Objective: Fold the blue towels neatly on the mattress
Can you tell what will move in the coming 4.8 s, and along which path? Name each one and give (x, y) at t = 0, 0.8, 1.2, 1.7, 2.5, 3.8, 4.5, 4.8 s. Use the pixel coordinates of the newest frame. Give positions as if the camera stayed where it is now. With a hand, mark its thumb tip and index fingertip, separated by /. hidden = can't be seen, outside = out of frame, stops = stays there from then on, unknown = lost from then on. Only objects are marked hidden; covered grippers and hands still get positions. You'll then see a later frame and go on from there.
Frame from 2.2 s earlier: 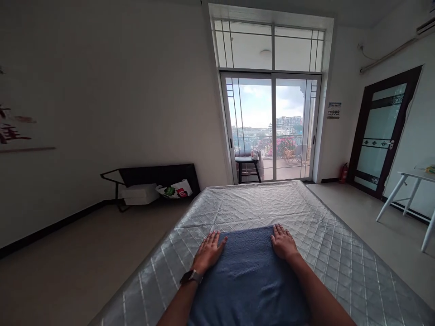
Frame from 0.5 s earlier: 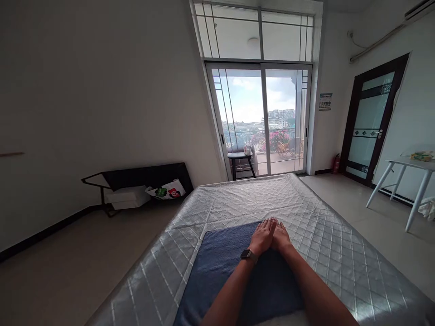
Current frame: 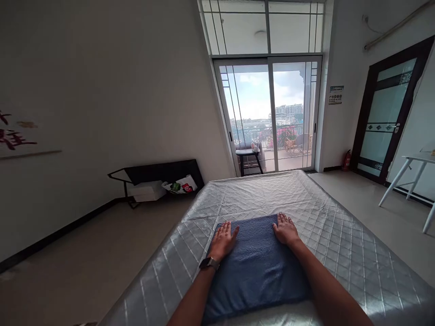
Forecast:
left hand: (239, 228)/(232, 222) (233, 227)/(225, 223) (237, 228)/(229, 221) (272, 242)/(272, 230) (223, 250)/(216, 241) (206, 293)/(209, 275) (273, 277)/(268, 255) (218, 295)/(222, 274)
right hand: (273, 222)/(278, 213) (273, 226)/(277, 216) (272, 228)/(277, 218) (272, 231)/(276, 219) (280, 248)/(282, 233) (280, 256)/(283, 239) (284, 276)/(285, 255) (282, 277)/(285, 254)

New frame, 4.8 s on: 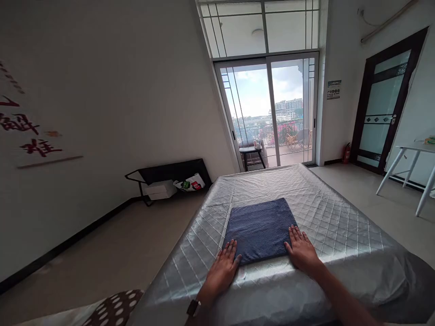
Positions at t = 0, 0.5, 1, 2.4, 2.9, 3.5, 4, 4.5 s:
left hand: (237, 256)/(238, 243) (228, 262)/(235, 250) unknown
right hand: (285, 241)/(287, 227) (286, 241)/(288, 227) (287, 241)/(288, 227) (287, 247)/(290, 233) (285, 241)/(287, 229) (284, 242)/(287, 230) (274, 206)/(278, 200) (275, 207)/(278, 201)

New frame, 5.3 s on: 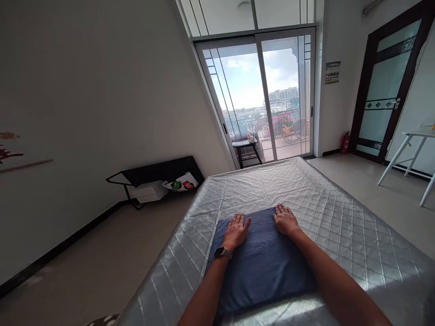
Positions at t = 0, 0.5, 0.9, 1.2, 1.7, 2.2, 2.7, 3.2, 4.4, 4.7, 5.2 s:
left hand: (249, 220)/(243, 215) (232, 225)/(224, 219) (233, 223)/(224, 218) (263, 226)/(262, 217) (247, 238)/(245, 228) (231, 243)/(222, 234) (278, 242)/(273, 228) (237, 266)/(233, 248) (292, 269)/(292, 249) (232, 281)/(237, 262) (217, 295)/(219, 288)
right hand: (273, 214)/(275, 205) (274, 214)/(276, 205) (277, 225)/(279, 213) (277, 225)/(278, 213) (276, 224)/(279, 212) (281, 235)/(282, 221) (283, 247)/(285, 229) (280, 247)/(285, 229) (291, 275)/(288, 250) stops

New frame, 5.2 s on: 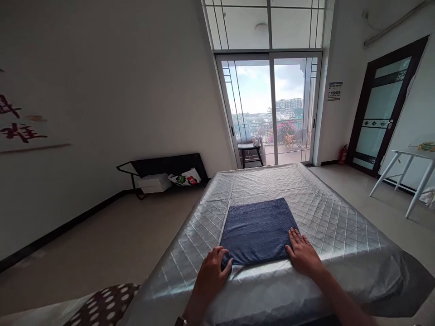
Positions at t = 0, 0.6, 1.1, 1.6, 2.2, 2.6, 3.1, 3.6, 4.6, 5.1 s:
left hand: (230, 257)/(230, 254) (235, 271)/(244, 262) (240, 269)/(241, 271) (241, 274)/(242, 280) (241, 272)/(241, 278) (278, 242)/(282, 238) (247, 245)/(247, 232) (233, 249)/(226, 237) (239, 223)/(232, 217) (235, 226)/(228, 219)

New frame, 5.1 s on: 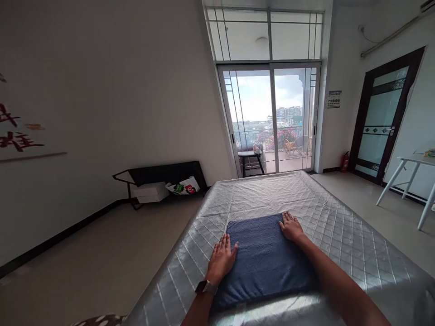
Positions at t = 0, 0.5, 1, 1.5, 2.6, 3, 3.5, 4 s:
left hand: (235, 245)/(227, 237) (282, 225)/(279, 217) (233, 226)/(227, 222) (284, 224)/(283, 217) (240, 226)/(234, 221) (248, 221)/(243, 215) (267, 226)/(265, 219) (239, 227)/(232, 223)

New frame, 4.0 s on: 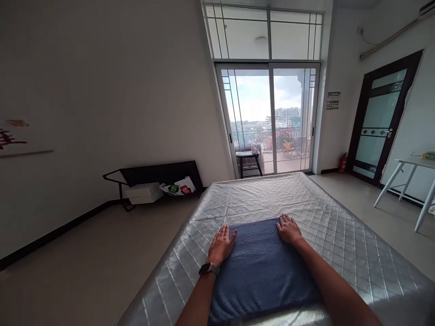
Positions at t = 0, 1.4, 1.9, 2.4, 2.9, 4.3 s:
left hand: (236, 232)/(228, 227) (284, 242)/(282, 230) (234, 251)/(225, 241) (235, 250)/(227, 240) (256, 248)/(252, 233) (234, 279)/(233, 260)
right hand: (277, 223)/(280, 215) (282, 237)/(282, 225) (281, 235)/(284, 224) (286, 250)/(287, 235) (284, 252)/(288, 237) (312, 292)/(304, 287)

